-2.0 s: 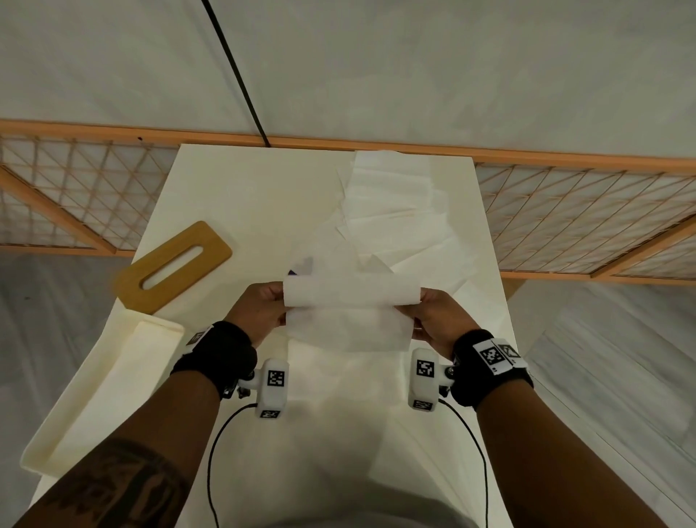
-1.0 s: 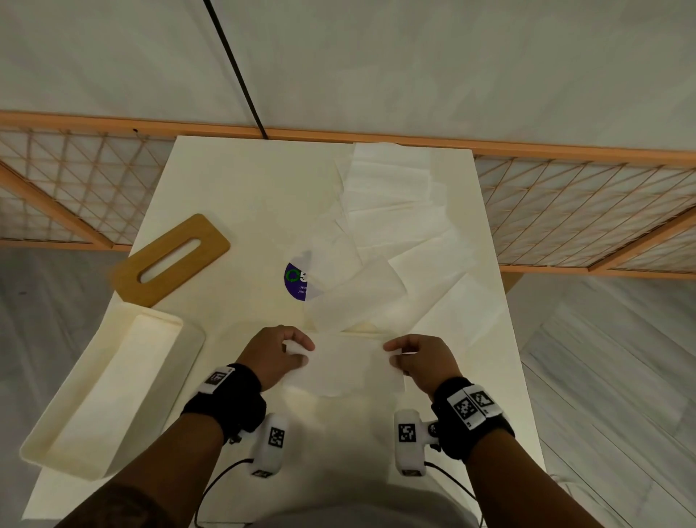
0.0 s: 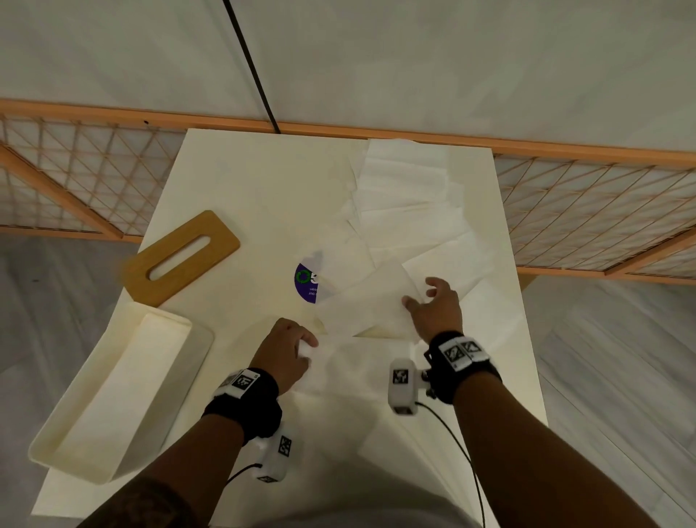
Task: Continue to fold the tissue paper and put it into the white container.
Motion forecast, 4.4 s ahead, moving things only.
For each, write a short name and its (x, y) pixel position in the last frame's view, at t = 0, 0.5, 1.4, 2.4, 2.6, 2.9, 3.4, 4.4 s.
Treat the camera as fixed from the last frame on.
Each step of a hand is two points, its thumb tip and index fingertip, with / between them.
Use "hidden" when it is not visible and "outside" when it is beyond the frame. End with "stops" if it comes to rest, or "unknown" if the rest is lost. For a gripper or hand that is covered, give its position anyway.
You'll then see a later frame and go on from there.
white tissue sheet: (368, 299) (368, 300) (357, 255) (343, 275) (346, 287) (351, 285) (360, 281) (353, 353)
left hand: (307, 361)/(314, 346) (332, 316)/(317, 315) (327, 251)/(326, 251) (306, 238)/(313, 243) (306, 275)/(313, 265) (305, 262)/(297, 240) (304, 268)/(302, 236) (310, 334)/(314, 328)
right hand: (406, 296)/(424, 283) (400, 296)/(419, 279) (407, 245)/(408, 252) (394, 271)/(384, 270) (395, 285)/(384, 276) (395, 281)/(405, 260) (410, 282)/(412, 256) (403, 353)/(396, 348)

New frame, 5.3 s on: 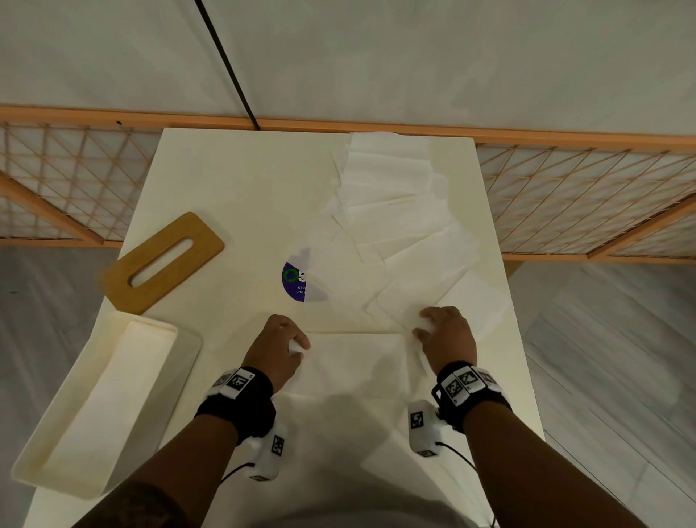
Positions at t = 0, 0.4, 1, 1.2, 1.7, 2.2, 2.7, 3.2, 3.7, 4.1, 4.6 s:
white tissue sheet: (405, 308) (411, 307) (365, 303) (350, 314) (353, 303) (317, 306) (319, 313) (334, 301) (346, 312) (348, 313) (345, 361)
left hand: (298, 357)/(306, 350) (298, 355)/(306, 347) (359, 267)/(385, 284) (349, 279)/(361, 284) (359, 272)/(363, 281) (309, 294)/(319, 276) (280, 278)/(290, 263) (299, 301)/(268, 242) (294, 300)/(293, 286) (297, 299)/(297, 297) (296, 351)/(299, 344)
right hand: (418, 331)/(422, 316) (428, 309)/(428, 306) (360, 292)/(353, 291) (377, 301)/(353, 288) (376, 291)/(391, 265) (339, 292)/(359, 272) (362, 290)/(351, 294) (378, 301)/(402, 251) (390, 302)/(389, 291) (396, 302)/(400, 302) (388, 358)/(398, 337)

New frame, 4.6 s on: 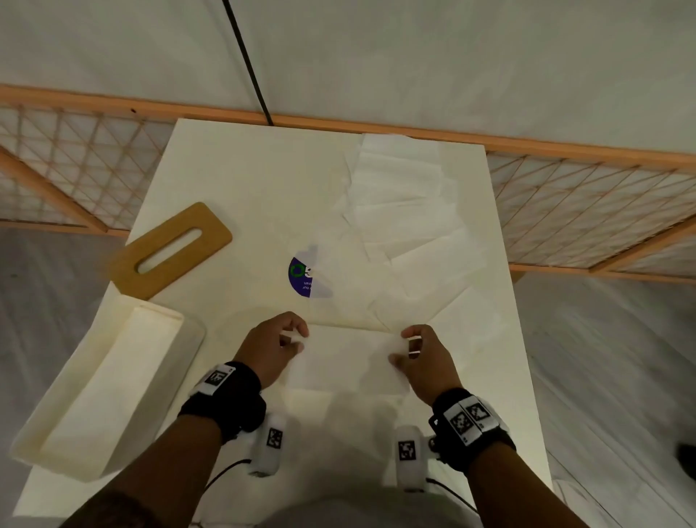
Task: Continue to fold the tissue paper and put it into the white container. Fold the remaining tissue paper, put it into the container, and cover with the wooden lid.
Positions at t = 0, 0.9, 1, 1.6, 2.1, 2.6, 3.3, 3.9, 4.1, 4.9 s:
stack of folded white tissues: (348, 361) (341, 367) (332, 371) (304, 342) (139, 315) (114, 377) (129, 349) (110, 380) stops
white tissue sheet: (437, 262) (437, 262) (437, 262) (437, 262) (437, 262) (437, 262) (437, 262) (437, 262) (437, 262) (413, 233)
left hand: (299, 346)/(303, 338) (323, 367)/(317, 342) (322, 372)/(312, 342) (310, 349)/(291, 312) (128, 342)/(113, 326) (106, 414)/(76, 375) (145, 377)/(153, 377) (378, 299)/(376, 288) (411, 288)/(414, 272) (386, 279)/(393, 274)
right hand: (391, 358)/(402, 338) (370, 350)/(392, 386) (352, 355)/(373, 391) (317, 324)/(329, 313) (186, 294)/(205, 261) (144, 363)/(140, 315) (357, 337)/(352, 332) (403, 344)/(410, 312) (414, 348)/(416, 310) (425, 314)/(438, 283)

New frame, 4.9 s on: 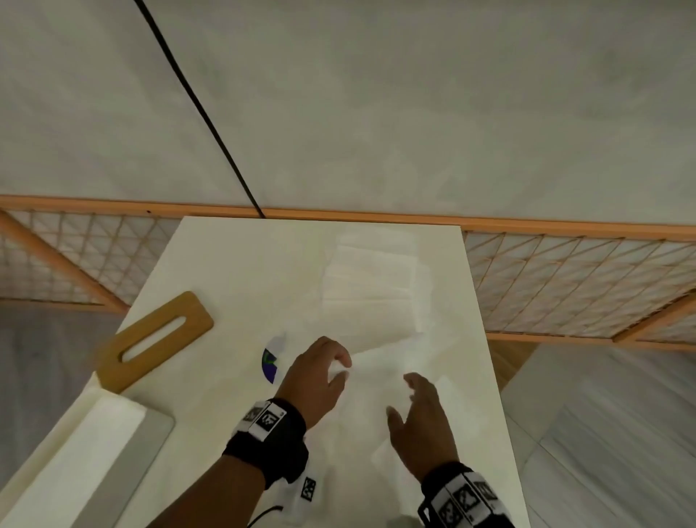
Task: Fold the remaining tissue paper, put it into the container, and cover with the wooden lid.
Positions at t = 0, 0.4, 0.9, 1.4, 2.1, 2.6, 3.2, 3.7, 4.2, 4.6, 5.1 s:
white tissue sheet: (368, 324) (309, 386) (309, 438) (300, 450) (298, 471) (290, 477) (290, 477) (290, 477) (288, 483) (287, 488) (285, 494)
white tissue sheet: hidden hidden hidden hidden (346, 420) (343, 418) (337, 395) (347, 406) (333, 414) (317, 411) (310, 400)
left hand: (344, 371)/(348, 367) (275, 378)/(284, 359) (270, 406)/(274, 409) (264, 407)/(265, 415) (267, 453)/(271, 441) (262, 446)/(261, 417) (298, 442)/(291, 385) (272, 498)/(267, 406) (306, 398)/(306, 381) (275, 402)/(279, 391) (286, 487)/(295, 456)
right hand: (390, 408)/(403, 373) (329, 404)/(345, 395) (357, 432)/(359, 431) (361, 421)/(360, 428) (401, 404)/(397, 407) (378, 411)/(385, 406) (357, 375)/(355, 373) (375, 419)/(380, 411) (375, 409)/(365, 399) (352, 438)/(359, 449) (317, 487)/(324, 487)

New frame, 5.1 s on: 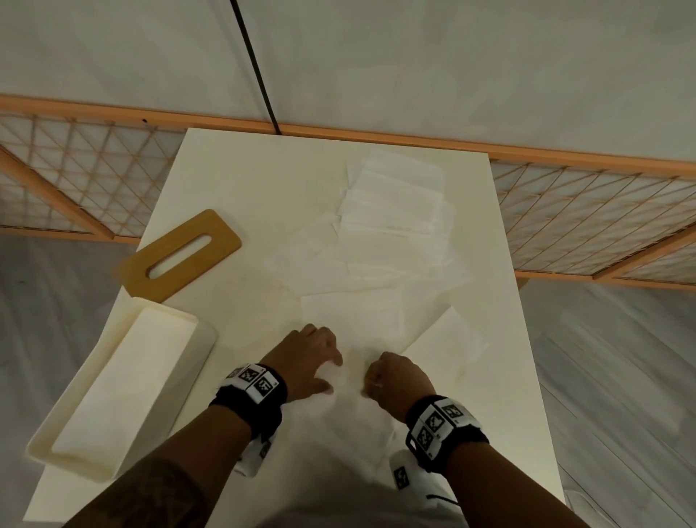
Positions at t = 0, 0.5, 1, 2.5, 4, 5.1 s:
white tissue sheet: (350, 386) (351, 345) (367, 331) (354, 339) (357, 318) (351, 352)
white tissue sheet: (389, 250) (389, 250) (389, 250) (389, 250) (383, 243) (376, 288)
left hand: (336, 386)/(341, 362) (338, 306)/(330, 304) (327, 321)/(324, 295) (318, 336)/(312, 308) (328, 315)/(323, 318) (328, 270)/(325, 275)
right hand: (363, 386)/(369, 387) (381, 335)/(376, 325) (405, 318)/(399, 309) (395, 338)/(403, 324) (416, 229)/(436, 223) (418, 296)/(412, 278)

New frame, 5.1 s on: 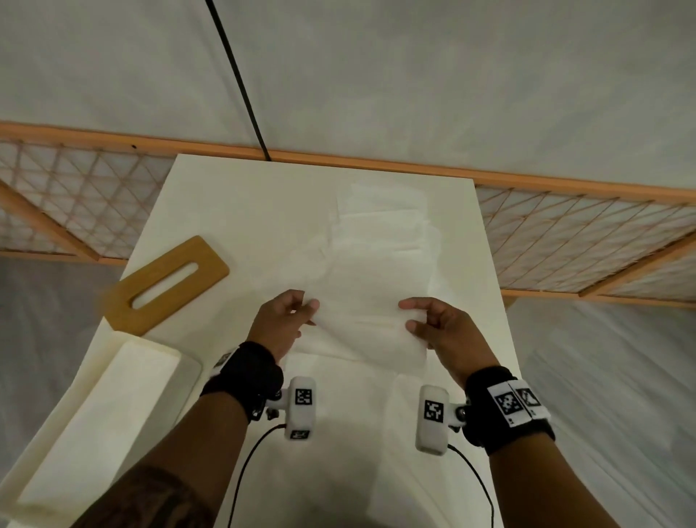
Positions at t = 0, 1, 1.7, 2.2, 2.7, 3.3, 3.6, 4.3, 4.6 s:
white tissue sheet: (364, 321) (364, 319) (371, 272) (373, 240) (328, 375) (335, 382) (360, 389) (337, 386) (338, 385)
white tissue sheet: hidden hidden hidden hidden (391, 314) (418, 300) (434, 299) (413, 311) (407, 312)
left hand: (316, 300)/(314, 305) (314, 299)/(314, 294) (320, 243)/(324, 241) (320, 198)/(325, 196) (309, 340)/(307, 344) (322, 341)/(322, 348) (353, 348)/(351, 352) (312, 356)/(310, 359) (313, 362)/(310, 350)
right hand: (407, 327)/(400, 309) (413, 322)/(422, 317) (434, 256)/(430, 245) (443, 219)/(436, 218) (407, 326)/(426, 318) (473, 277)/(472, 278) (497, 273)/(495, 271) (451, 284)/(468, 268) (441, 285)/(456, 266)

